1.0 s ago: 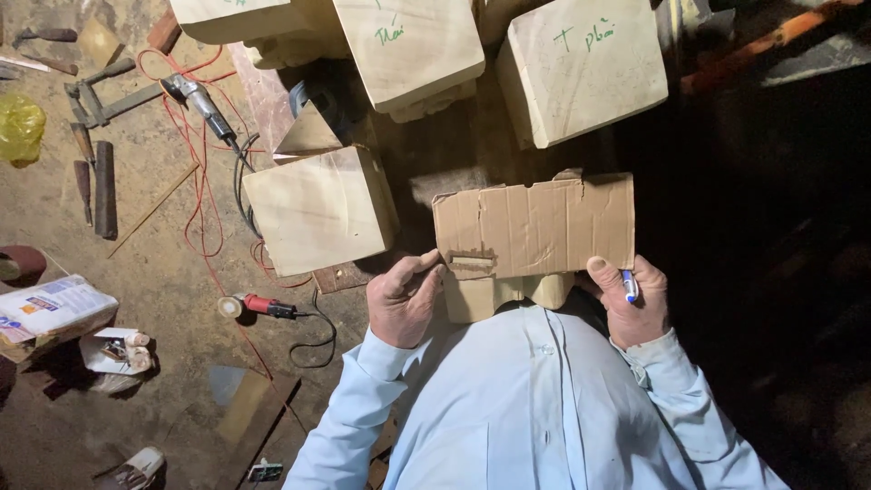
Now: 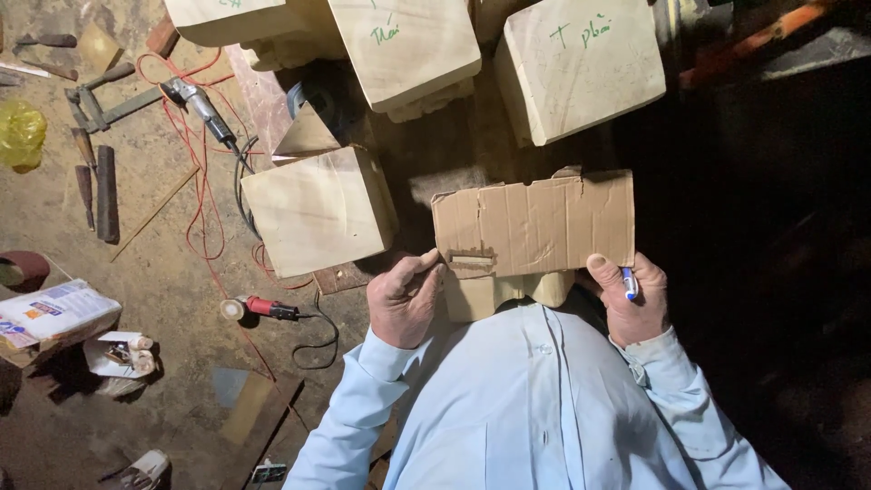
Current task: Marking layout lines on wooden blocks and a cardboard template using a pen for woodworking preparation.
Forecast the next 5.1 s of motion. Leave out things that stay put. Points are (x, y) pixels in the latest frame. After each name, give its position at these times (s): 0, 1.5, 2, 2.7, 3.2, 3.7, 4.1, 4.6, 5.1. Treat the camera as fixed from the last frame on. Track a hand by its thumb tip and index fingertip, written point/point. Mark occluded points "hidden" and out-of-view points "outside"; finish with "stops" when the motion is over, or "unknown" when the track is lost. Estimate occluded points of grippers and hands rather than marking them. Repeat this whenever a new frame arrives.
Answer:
blue and white pen: (629, 282) (630, 281) (628, 281) (628, 281) (629, 282) (636, 284) (756, 298) (538, 270) (521, 281)
right hand: (586, 243)/(596, 246) (584, 241)/(591, 243) (585, 240)/(592, 245) (587, 243)/(595, 240) (585, 238)/(594, 246) (595, 251)/(609, 257) (767, 301)/(732, 256) (500, 265)/(498, 263) (487, 275)/(488, 272)

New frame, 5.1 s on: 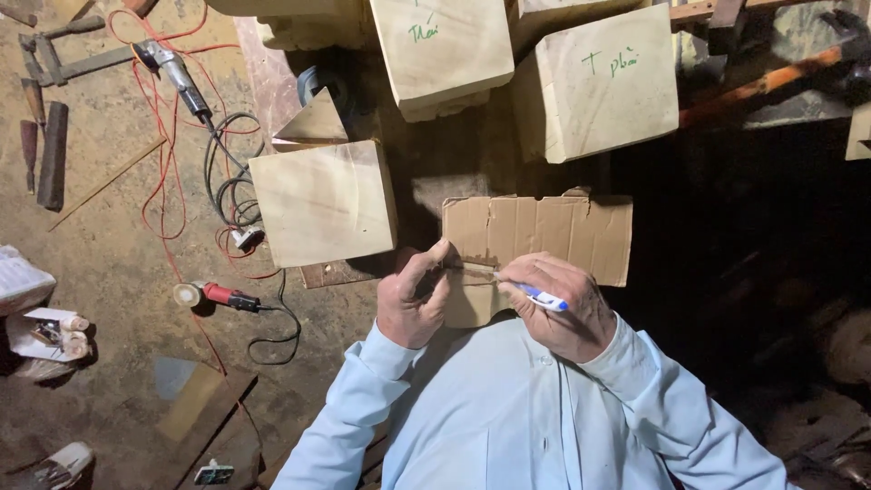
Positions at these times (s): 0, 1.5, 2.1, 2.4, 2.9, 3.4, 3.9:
brown cardboard template with slot: (539, 240) (540, 236) (539, 238) (539, 238) (540, 237) (649, 263) (768, 255)
blue and white pen: (532, 291) (536, 289) (537, 301) (531, 310) (552, 316) (817, 303) outside
carved pale wooden block: (490, 297) (490, 297) (490, 297) (490, 297) (490, 297) (490, 297) (523, 298)
left hand: (447, 273)/(448, 245) (448, 274)/(446, 245) (446, 277)/(446, 248) (448, 275)/(447, 247) (447, 275)/(445, 246) (470, 347)/(419, 258) (489, 345)/(503, 273)
right hand: (500, 283)/(499, 279) (503, 281)/(496, 275) (505, 288)/(499, 281) (502, 291)/(498, 283) (515, 285)/(507, 273) (742, 293)/(795, 271) (833, 304)/outside

